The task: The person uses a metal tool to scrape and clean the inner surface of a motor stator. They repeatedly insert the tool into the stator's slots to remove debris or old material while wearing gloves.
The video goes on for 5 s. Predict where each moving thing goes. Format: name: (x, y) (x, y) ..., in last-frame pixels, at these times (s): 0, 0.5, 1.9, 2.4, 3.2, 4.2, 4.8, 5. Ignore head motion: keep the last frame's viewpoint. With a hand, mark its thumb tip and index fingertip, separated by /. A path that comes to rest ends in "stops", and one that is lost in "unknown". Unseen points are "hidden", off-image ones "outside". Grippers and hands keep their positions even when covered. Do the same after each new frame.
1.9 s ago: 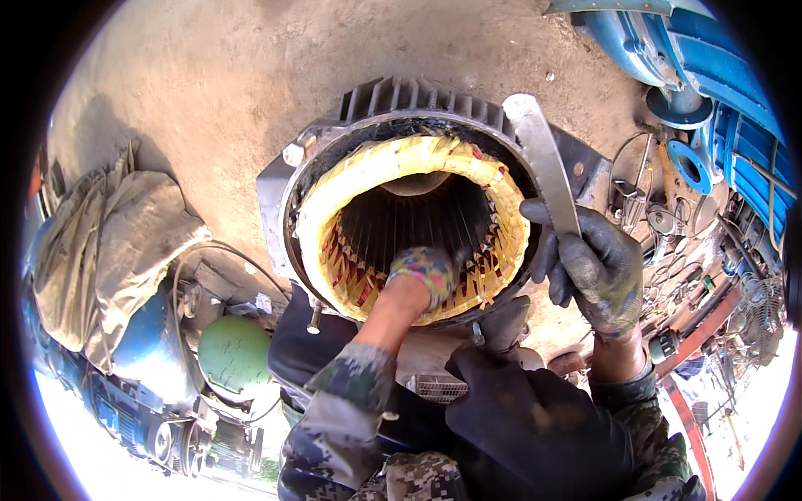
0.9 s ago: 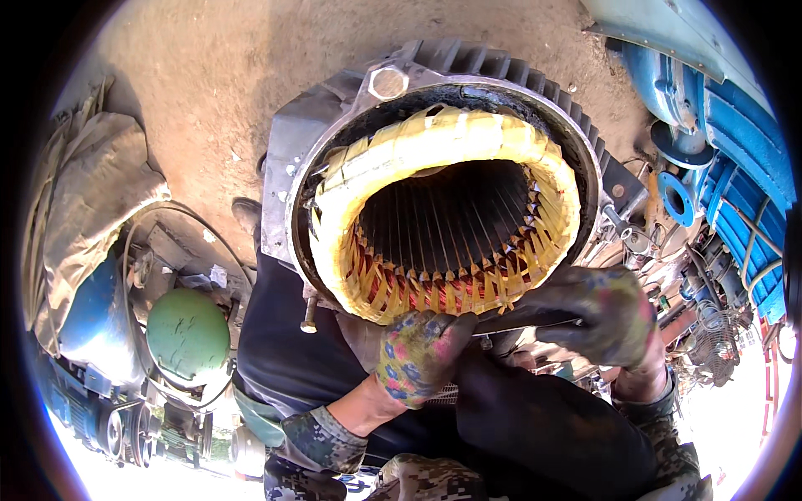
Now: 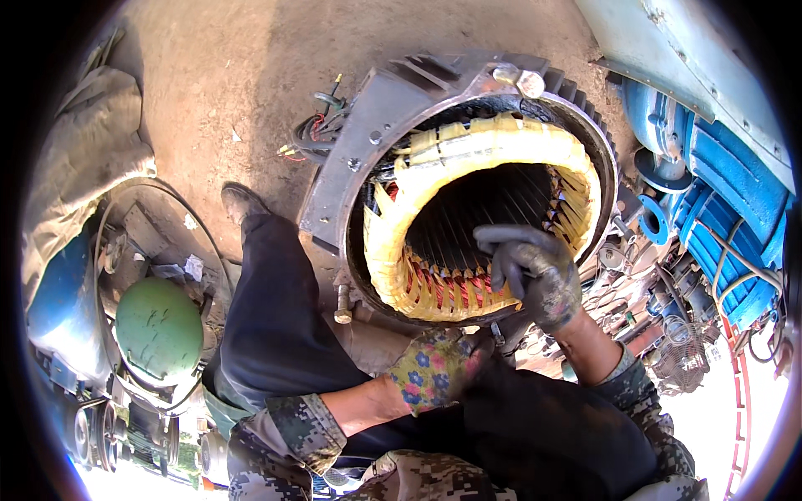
left hand: (467, 374)/(484, 354) (462, 350)/(447, 358) (451, 349)/(466, 332) (490, 317)/(502, 271) (497, 298)/(505, 284) (493, 281)/(506, 266) (515, 293)/(518, 273) (520, 300)/(522, 278)
right hand: (518, 243)/(484, 235) (488, 242)/(468, 229) (533, 285)/(491, 274) (554, 319)/(504, 312) (526, 304)/(499, 297) (519, 290)/(495, 290) (532, 302)/(515, 295) (543, 312)/(515, 313)

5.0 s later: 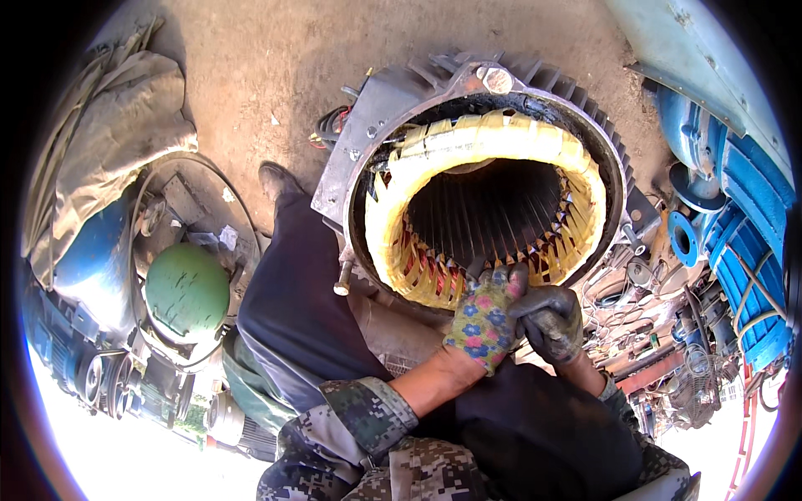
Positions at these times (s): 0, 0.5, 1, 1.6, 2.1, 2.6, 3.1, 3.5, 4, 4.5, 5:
left hand: (520, 298)/(525, 277) (512, 302)/(517, 283) (505, 297)/(516, 282) (512, 299)/(516, 280) (510, 303)/(517, 279) (504, 299)/(511, 280) (496, 286)/(505, 263) (504, 291)/(510, 256) (518, 327)/(520, 278) (516, 319)/(514, 273) (499, 303)/(497, 259)
right hand: (535, 312)/(512, 311) (519, 311)/(507, 310) (531, 309)/(503, 299) (526, 304)/(508, 308) (528, 308)/(508, 311) (516, 306)/(496, 302) (508, 286)/(490, 281) (507, 282)/(484, 276) (534, 309)/(510, 296) (519, 302)/(499, 296) (507, 266)/(490, 259)

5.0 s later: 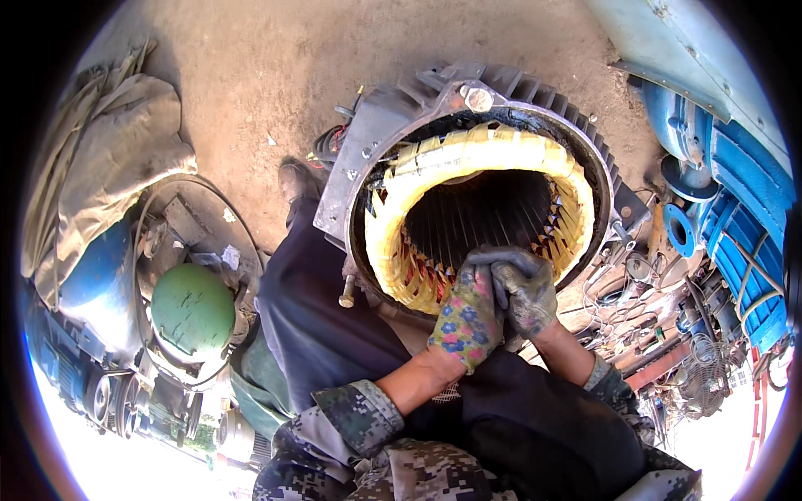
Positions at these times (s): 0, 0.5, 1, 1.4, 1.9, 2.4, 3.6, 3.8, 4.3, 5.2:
flat metal scraper blade: hidden (506, 339) (443, 426) (407, 437) (501, 268) (500, 269) hidden hidden hidden hidden
left hand: (500, 307)/(495, 265) (475, 346)/(490, 296) (384, 422)/(406, 405) (369, 428)/(388, 418) (373, 348)/(375, 341) (374, 344)/(377, 338) (331, 310)/(357, 319) (321, 305)/(348, 314) (320, 299)/(353, 308) (319, 299)/(350, 305)
right hand: (504, 270)/(488, 265) (571, 331)/(528, 323) (467, 447)/(465, 407) (422, 457)/(415, 430) (526, 313)/(513, 286) (526, 307)/(524, 296) (471, 308)/(470, 307) (463, 310)/(466, 303) (470, 294)/(475, 299) (453, 257)/(453, 256)

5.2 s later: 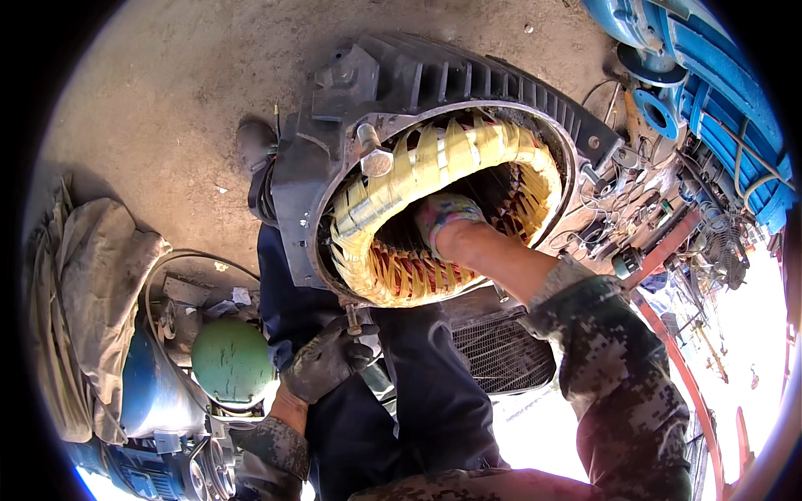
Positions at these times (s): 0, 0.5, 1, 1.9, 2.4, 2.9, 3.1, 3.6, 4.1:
right hand: (432, 228)/(432, 224) (416, 218)/(417, 218) (396, 198)/(395, 194) (395, 209)/(393, 205) (401, 197)/(398, 189) (427, 238)/(429, 236) (431, 252)/(434, 251) (430, 228)/(427, 225) (444, 244)/(442, 243)

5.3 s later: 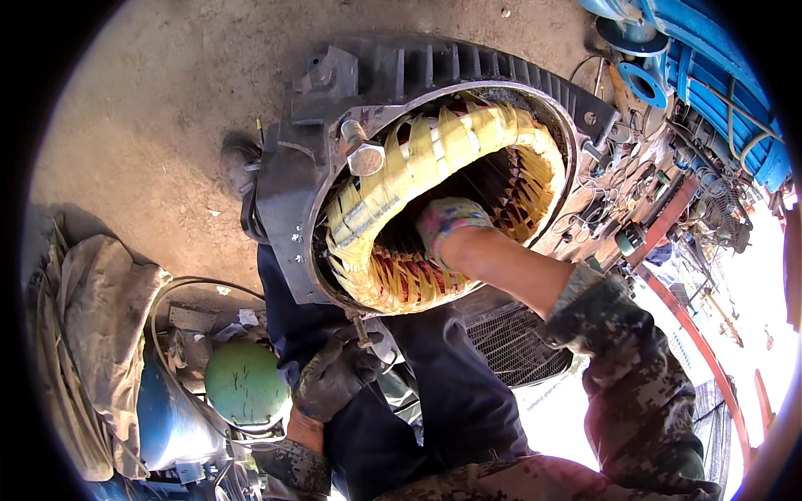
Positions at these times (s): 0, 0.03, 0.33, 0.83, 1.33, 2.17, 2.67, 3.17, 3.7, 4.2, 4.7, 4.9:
flat metal scraper blade: hidden hidden hidden hidden hidden (442, 348) (454, 336) (461, 335) (452, 255) hidden hidden hidden
left hand: (334, 342)/(361, 326) (332, 343)/(359, 327) (330, 345)/(358, 329) (337, 334)/(368, 321) (334, 340)/(362, 324) (414, 195)/(395, 194) (411, 194)/(387, 200) (456, 303)/(443, 282) (463, 68)/(407, 39) (416, 72)/(395, 41) (420, 66)/(406, 39) (398, 72)/(383, 52)
right hand: (432, 240)/(433, 232) (433, 245)/(435, 237) (427, 227)/(431, 227) (415, 199)/(419, 199) (401, 180)/(400, 173) (454, 377)/(436, 373) (470, 366)/(441, 365) (474, 368)/(451, 344) (471, 310)/(468, 269) (447, 249)/(449, 254) (440, 224)/(440, 234) (449, 235)/(444, 236)

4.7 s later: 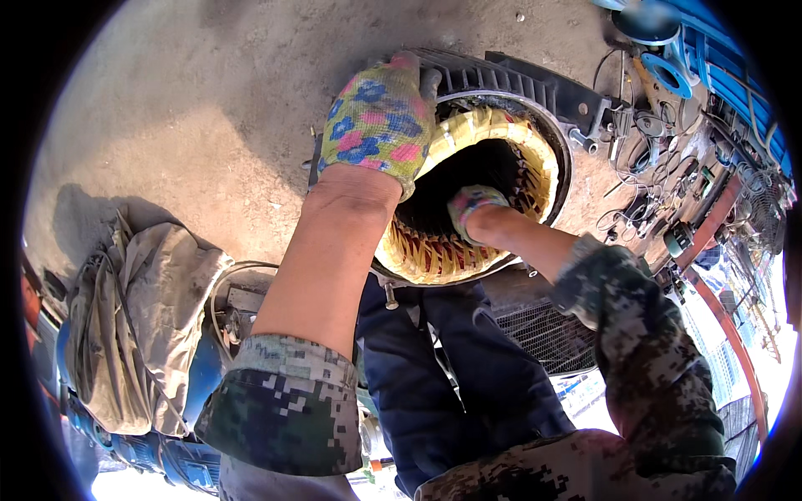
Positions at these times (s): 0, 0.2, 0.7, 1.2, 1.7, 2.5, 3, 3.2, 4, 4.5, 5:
flat metal scraper blade: hidden hidden (453, 235) (455, 229) (457, 239) hidden hidden hidden hidden hidden (449, 301)
left hand: (400, 98)/(391, 76) (391, 101)/(380, 84) (390, 93)/(374, 71) (397, 92)/(379, 80) (398, 90)/(387, 80) (402, 92)/(383, 77) (400, 90)/(382, 68) (383, 117)/(370, 92) (398, 89)/(388, 80) (397, 79)/(375, 73) (379, 71)/(355, 68)
right hand: (463, 216)/(465, 225) (469, 224)/(466, 226) (484, 248)/(480, 246) (480, 242)/(490, 243) (479, 245)/(484, 248) (463, 241)/(463, 239) (457, 226)/(460, 235) (445, 219)/(447, 224) (415, 187)/(413, 184) (409, 179)/(408, 181) (471, 327)/(459, 309)

